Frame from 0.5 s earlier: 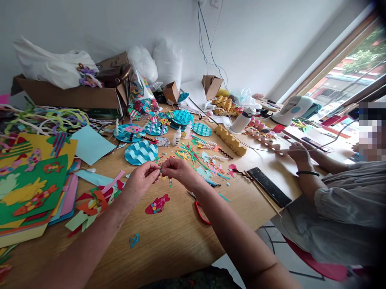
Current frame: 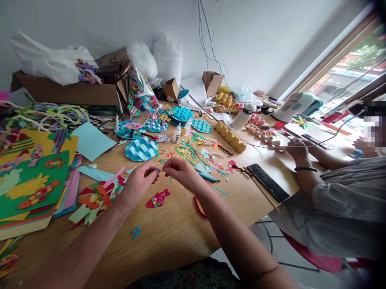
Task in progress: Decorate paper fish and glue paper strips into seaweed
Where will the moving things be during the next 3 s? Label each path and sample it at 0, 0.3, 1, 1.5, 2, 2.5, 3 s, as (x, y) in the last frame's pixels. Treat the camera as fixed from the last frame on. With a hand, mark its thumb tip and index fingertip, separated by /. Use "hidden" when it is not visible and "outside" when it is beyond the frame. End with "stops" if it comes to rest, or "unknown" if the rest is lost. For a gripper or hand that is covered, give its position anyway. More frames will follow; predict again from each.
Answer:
left hand: (159, 171)/(160, 173) (162, 175)/(162, 177) (145, 209)/(153, 210) (145, 210)/(152, 207) stops
right hand: (164, 170)/(163, 171) (165, 175)/(164, 178) (164, 199)/(163, 201) (160, 200)/(158, 201) stops

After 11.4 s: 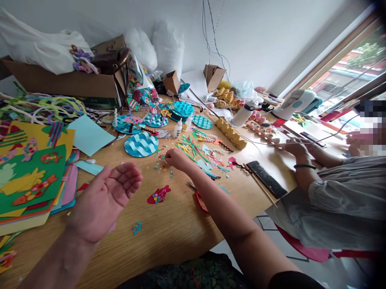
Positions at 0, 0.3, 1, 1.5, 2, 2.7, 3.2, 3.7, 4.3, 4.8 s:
tiny paper dot: hidden (159, 163) (158, 168) (159, 172) hidden hidden hidden hidden hidden hidden
left hand: (114, 169)/(130, 165) (155, 169)/(155, 167) (158, 169)/(158, 172) (160, 174)/(159, 177) (151, 203)/(155, 204) stops
right hand: (168, 160)/(167, 162) (161, 161)/(162, 164) (160, 169)/(160, 171) (163, 174)/(161, 176) (164, 190)/(161, 193) (161, 193)/(162, 195) stops

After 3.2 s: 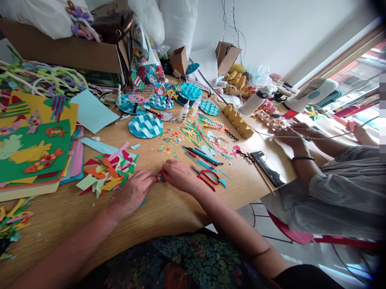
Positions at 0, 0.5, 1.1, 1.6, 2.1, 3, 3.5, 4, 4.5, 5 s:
left hand: (152, 182)/(158, 181) (152, 182)/(158, 180) (152, 182)/(158, 181) (153, 182)/(158, 181) (152, 182)/(158, 181) (152, 182)/(158, 181) (151, 181)/(160, 180) (151, 181)/(158, 182) (151, 181)/(158, 181) (161, 163)/(162, 164)
right hand: (164, 173)/(165, 175) (165, 172)/(165, 174) (165, 173)/(164, 175) (165, 173)/(164, 175) (164, 174)/(164, 176) (179, 160)/(174, 162) (177, 148)/(174, 150) (170, 147)/(168, 148) (171, 147)/(170, 149) (161, 162)/(163, 164)

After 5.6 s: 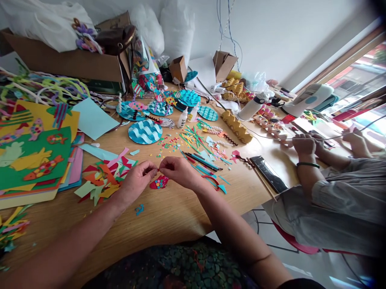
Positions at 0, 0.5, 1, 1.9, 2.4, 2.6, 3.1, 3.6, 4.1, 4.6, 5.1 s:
tiny paper dot: hidden hidden hidden hidden hidden hidden hidden (156, 163) (157, 167) (156, 168) (164, 167)
left hand: (159, 170)/(158, 174) (159, 173)/(158, 176) (152, 186)/(157, 188) (149, 189)/(156, 188) (148, 188)/(156, 189) (148, 189)/(156, 190) (148, 189)/(156, 189) (152, 169)/(153, 166) (157, 167)/(158, 170) (156, 168)/(156, 172) (154, 169)/(154, 172)
right hand: (162, 170)/(161, 173) (162, 173)/(160, 176) (172, 167)/(170, 168) (170, 161)/(168, 163) (170, 148)/(169, 151) (167, 153)/(164, 155) (164, 157)/(163, 157) (157, 162)/(158, 164) (159, 168)/(159, 170) (159, 171)/(159, 173) (164, 166)/(164, 166)

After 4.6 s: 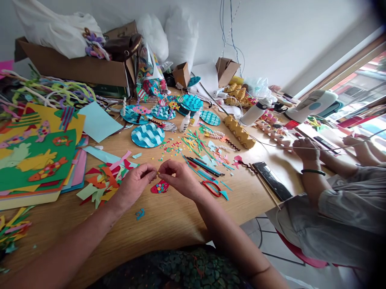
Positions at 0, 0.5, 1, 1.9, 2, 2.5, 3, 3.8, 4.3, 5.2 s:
tiny paper dot: (157, 173) (166, 171) (172, 164) hidden hidden hidden hidden hidden hidden hidden
left hand: (158, 172)/(158, 176) (156, 173)/(156, 176) (157, 169)/(158, 167) (153, 191)/(157, 194) (152, 193)/(157, 193) (152, 193)/(157, 194) (151, 194)/(156, 195) (150, 194)/(157, 193) (150, 194)/(156, 194) (146, 188)/(159, 187)
right hand: (160, 176)/(161, 177) (166, 171)/(166, 170) (172, 161)/(174, 162) (168, 181)/(168, 182) (167, 181)/(168, 182) (168, 179)/(168, 181) (168, 181)/(167, 182) (164, 183)/(163, 184) stops

